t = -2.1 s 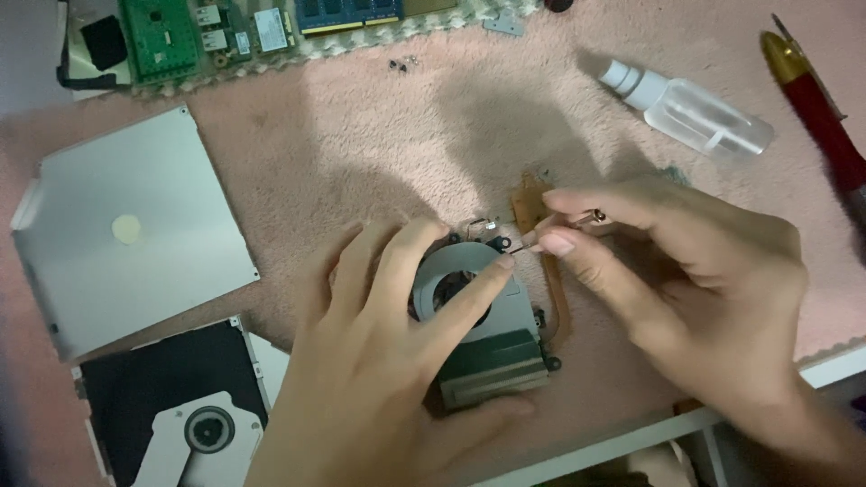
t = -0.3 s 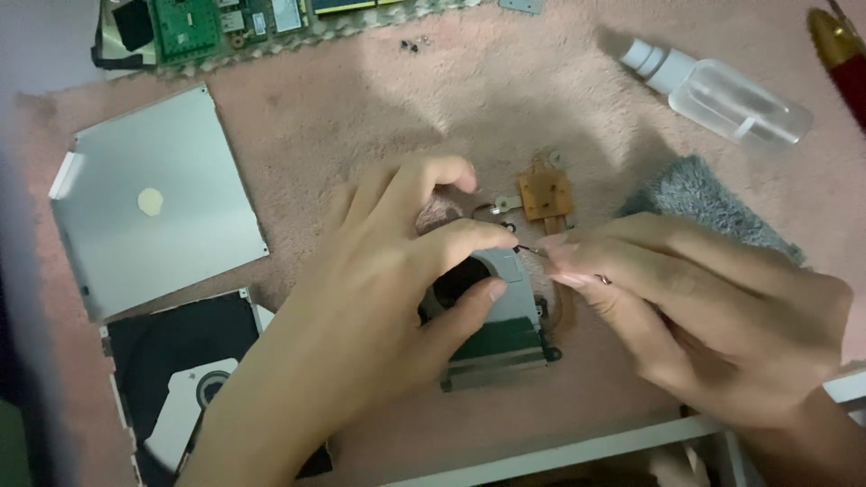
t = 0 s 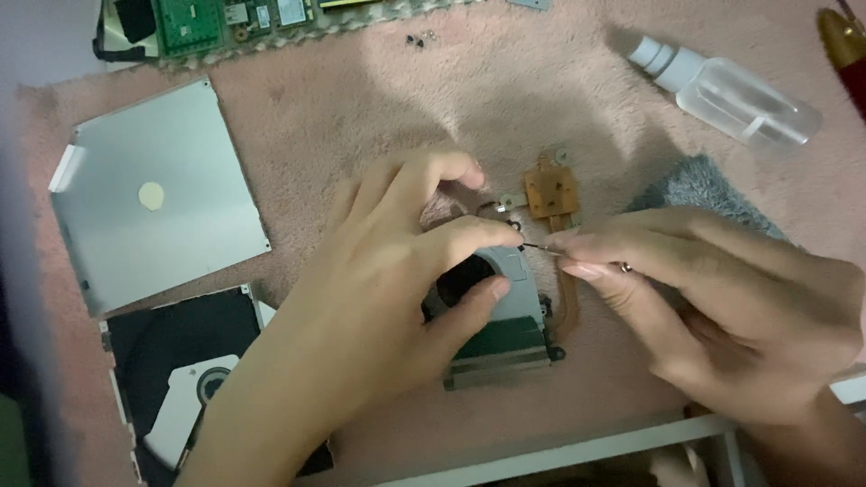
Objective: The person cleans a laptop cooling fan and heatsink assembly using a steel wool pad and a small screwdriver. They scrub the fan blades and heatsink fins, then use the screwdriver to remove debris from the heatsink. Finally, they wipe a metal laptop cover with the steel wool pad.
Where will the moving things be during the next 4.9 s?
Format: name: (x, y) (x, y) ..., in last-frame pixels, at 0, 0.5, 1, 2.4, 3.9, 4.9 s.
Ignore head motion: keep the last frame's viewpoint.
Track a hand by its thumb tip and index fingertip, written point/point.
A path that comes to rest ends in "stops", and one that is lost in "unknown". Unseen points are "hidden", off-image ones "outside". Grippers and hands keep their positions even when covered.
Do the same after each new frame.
small silver screwdriver: (576, 257) (574, 257) (573, 258) (547, 237) (554, 223) hidden
left hand: (499, 279)/(514, 239) (500, 280)/(516, 241) (503, 295)/(519, 247) (499, 304)/(517, 254) (497, 309)/(510, 248) (489, 413)/(442, 247)
right hand: (591, 256)/(574, 238) (590, 260)/(566, 246) (592, 256)/(564, 247) (553, 223)/(541, 225) (519, 237)/(572, 235) (516, 238)/(582, 228)

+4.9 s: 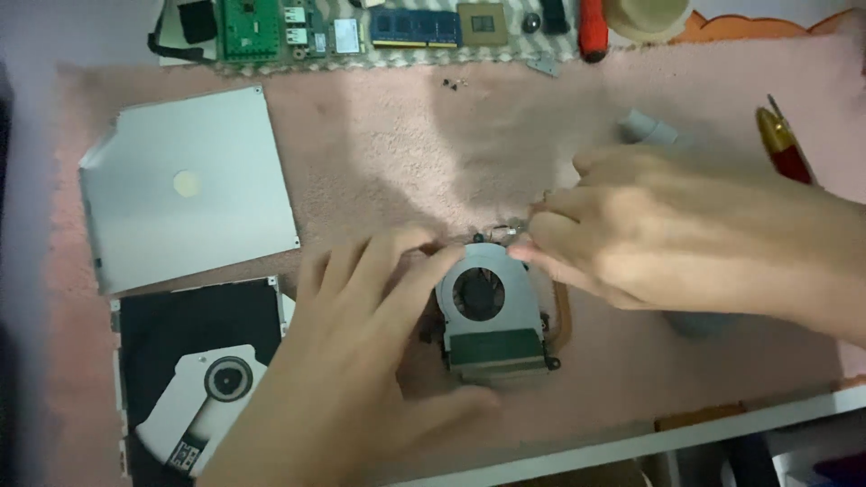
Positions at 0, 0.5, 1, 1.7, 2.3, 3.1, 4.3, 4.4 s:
small silver screwdriver: hidden hidden hidden (545, 238) (632, 214) (623, 227) (609, 323) (610, 323)
right hand: (527, 257)/(583, 253) (545, 260)/(603, 261) (562, 257)/(590, 260) (545, 273)/(527, 221) (632, 214)/(624, 213) (615, 226)/(608, 227) (604, 326)/(601, 317) (605, 325)/(603, 318)

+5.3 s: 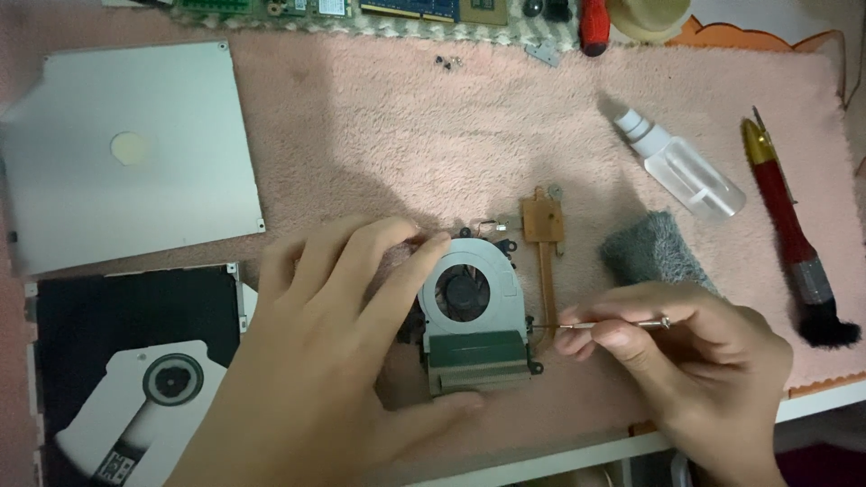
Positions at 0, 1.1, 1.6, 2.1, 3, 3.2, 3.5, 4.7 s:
small silver screwdriver: (602, 325) (601, 327) (599, 332) (598, 335) (586, 334) stops
right hand: (595, 329)/(597, 317) (596, 334)/(600, 319) (590, 341)/(592, 319) (574, 352)/(589, 321) (558, 337)/(569, 317) (560, 339)/(574, 319) (558, 339)/(575, 320) (559, 341)/(567, 325)

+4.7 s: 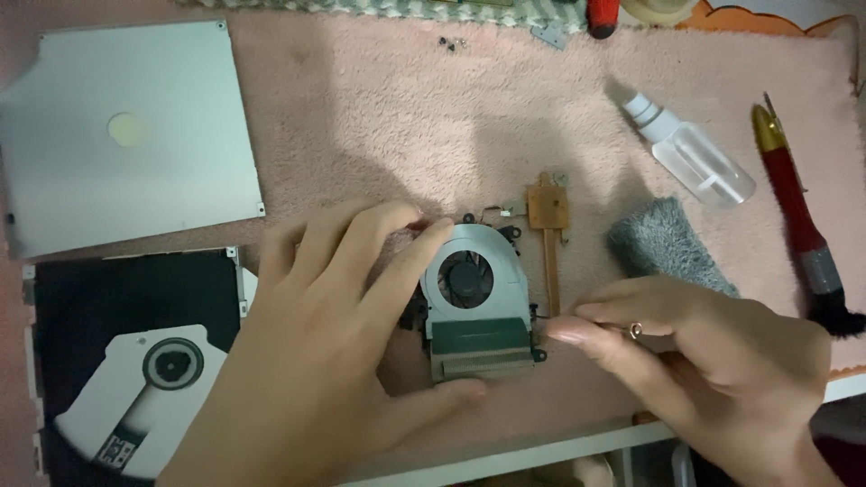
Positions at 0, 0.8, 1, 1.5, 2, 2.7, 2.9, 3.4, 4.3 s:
small silver screwdriver: (591, 323) (568, 312) (563, 310) (552, 305) hidden hidden hidden hidden hidden
right hand: (563, 328)/(571, 312) (540, 331)/(641, 341) (538, 334)/(646, 331) (641, 287)/(605, 306) (594, 308)/(594, 301) (543, 310)/(593, 289) (575, 282)/(633, 318) (582, 268)/(578, 304) (541, 311)/(572, 255)

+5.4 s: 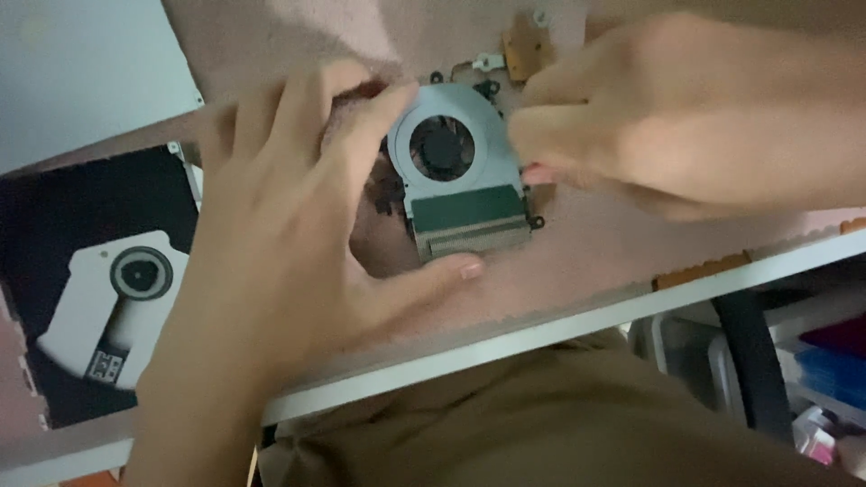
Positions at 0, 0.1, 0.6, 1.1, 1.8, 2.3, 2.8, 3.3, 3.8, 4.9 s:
left hand: (480, 275)/(409, 85) (489, 281)/(421, 93) (554, 232)/(520, 184) (557, 228)/(516, 180) (554, 231)/(522, 172) (550, 235)/(507, 180) (550, 235)/(513, 153) (546, 236)/(504, 111) (548, 234)/(502, 147) (577, 225)/(519, 152)
right hand: (573, 128)/(593, 161) (584, 133)/(606, 166) (579, 139)/(625, 157) (568, 149)/(627, 158) (538, 153)/(601, 148) (528, 185)/(611, 131) (558, 141)/(614, 157) (530, 187)/(615, 131) (600, 122)/(622, 172) (559, 127)/(579, 167)

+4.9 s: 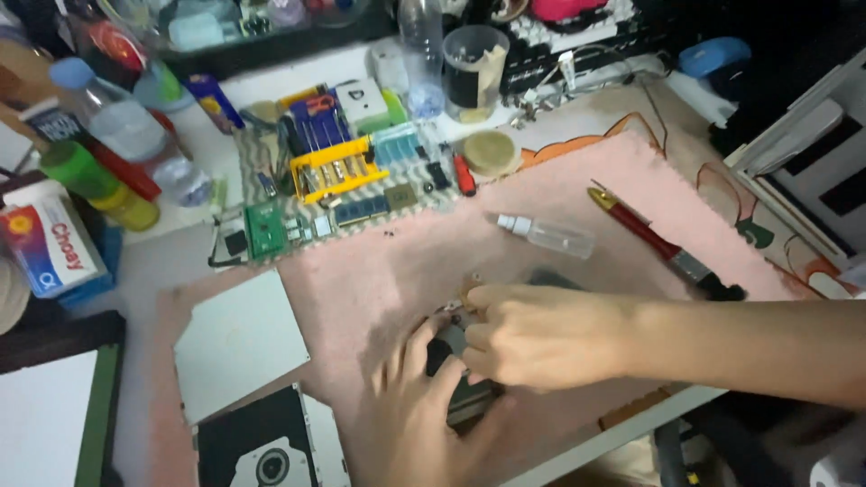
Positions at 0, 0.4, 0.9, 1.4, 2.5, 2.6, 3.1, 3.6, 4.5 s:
left hand: (511, 395)/(478, 358) (511, 394)/(474, 340) (509, 396)/(467, 348) (497, 399)/(475, 376) (498, 424)/(478, 390) (494, 430)/(467, 368) (455, 442)/(414, 320) (449, 439)/(414, 319) (441, 439)/(409, 322)
right hand: (492, 343)/(510, 361) (494, 350)/(491, 346) (527, 360)/(502, 350) (503, 371)/(486, 346) (521, 282)/(521, 287) (524, 273)/(527, 277) (511, 272)/(517, 261) (505, 274)/(512, 266) (504, 277)/(509, 268)

